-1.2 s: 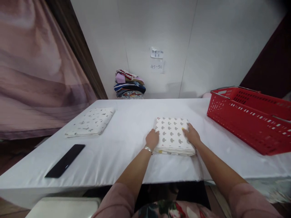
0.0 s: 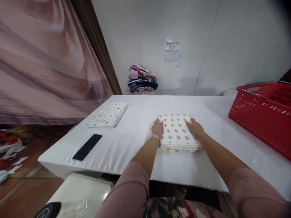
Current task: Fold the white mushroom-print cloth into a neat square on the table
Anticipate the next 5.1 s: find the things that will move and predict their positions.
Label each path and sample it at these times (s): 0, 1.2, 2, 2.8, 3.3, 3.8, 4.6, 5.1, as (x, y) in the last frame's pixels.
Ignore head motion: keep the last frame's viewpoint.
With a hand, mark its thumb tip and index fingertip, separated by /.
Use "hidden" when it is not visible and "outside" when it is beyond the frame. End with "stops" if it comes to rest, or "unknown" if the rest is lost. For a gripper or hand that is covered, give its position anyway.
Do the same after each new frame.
left hand: (162, 122)/(159, 121) (176, 147)/(177, 144) (175, 149)/(175, 147) (173, 151)/(173, 150) (170, 143)/(169, 145) (172, 132)/(168, 125) (170, 122)/(164, 117) (170, 121)/(164, 116)
right hand: (187, 122)/(191, 119) (191, 147)/(187, 142) (192, 149)/(188, 146) (187, 152)/(183, 149) (183, 149)/(180, 145) (184, 128)/(185, 123) (180, 120)/(182, 115) (181, 121)/(183, 117)

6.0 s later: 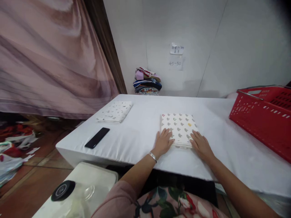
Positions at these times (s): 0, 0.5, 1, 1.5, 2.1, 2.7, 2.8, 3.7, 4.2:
left hand: (174, 139)/(173, 132) (163, 146)/(164, 139) (163, 144)/(162, 140) (162, 144)/(162, 139) (161, 142)/(162, 139) (165, 135)/(162, 132) (166, 136)/(162, 132) (177, 134)/(173, 126) (177, 133)/(173, 126)
right hand: (192, 140)/(190, 134) (189, 147)/(185, 141) (169, 144)/(166, 140) (167, 144)/(165, 141) (179, 144)/(176, 141) (197, 138)/(197, 136) (198, 138)/(198, 134) (185, 128)/(186, 125) (184, 123)/(185, 119)

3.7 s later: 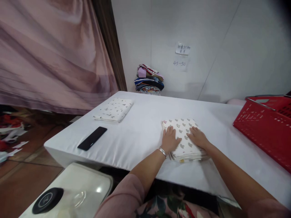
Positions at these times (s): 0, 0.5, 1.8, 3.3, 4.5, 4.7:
right hand: (188, 133)/(189, 129) (187, 127)/(188, 123) (201, 130)/(199, 130) (211, 151)/(205, 150) stops

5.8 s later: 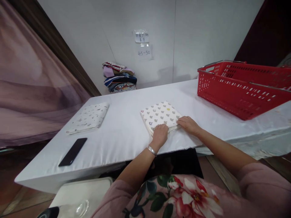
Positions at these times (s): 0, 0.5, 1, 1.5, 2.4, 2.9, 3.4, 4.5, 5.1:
folded white mushroom-print cloth: (161, 116) (160, 117) (160, 116) (160, 117) (162, 117) (161, 117) (161, 116) (155, 113) (155, 113)
left hand: (166, 129)/(167, 131) (168, 130)/(168, 130) (167, 128)/(167, 128) (165, 126)/(166, 124) (168, 131)/(167, 131) (168, 132)/(167, 130) (161, 132)/(164, 129) (152, 126)/(152, 124) (154, 123)/(155, 124)
right hand: (179, 123)/(176, 123) (180, 125)/(176, 124) (179, 125)/(176, 125) (179, 125)/(175, 125) (181, 127)/(177, 125) (180, 126)/(176, 125) (180, 128)/(175, 125) (165, 124)/(163, 124) (162, 122)/(161, 124)

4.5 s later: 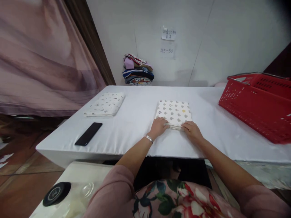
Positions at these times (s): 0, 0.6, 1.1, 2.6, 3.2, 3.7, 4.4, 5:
left hand: (168, 125)/(168, 123) (171, 123)/(171, 124) (172, 125)/(173, 126) (171, 125)/(172, 126) (170, 125)/(170, 126) (169, 125)/(170, 126) (154, 123)/(156, 122) (159, 123)/(161, 123)
right hand: (183, 126)/(180, 126) (179, 124)/(177, 126) (179, 124)/(177, 125) (177, 127)/(174, 125) stops

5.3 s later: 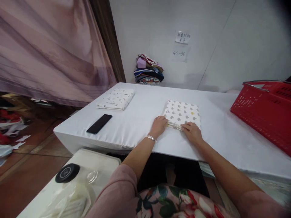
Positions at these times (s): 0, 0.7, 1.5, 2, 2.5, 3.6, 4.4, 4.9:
folded white mushroom-print cloth: (182, 115) (181, 115) (183, 116) (190, 118) stops
left hand: (167, 123)/(169, 122) (165, 123)/(167, 123) (175, 132)/(176, 128) (201, 153)/(202, 141) (170, 120)/(173, 115) (178, 122)/(180, 122) (179, 121)/(178, 123) (179, 121)/(178, 123)
right hand: (183, 128)/(180, 126) (183, 128)/(179, 126) (199, 122)/(199, 117) (192, 122)/(191, 119) (188, 129)/(187, 123) (199, 128)/(196, 125) (196, 129)/(194, 125) (198, 127)/(194, 125)

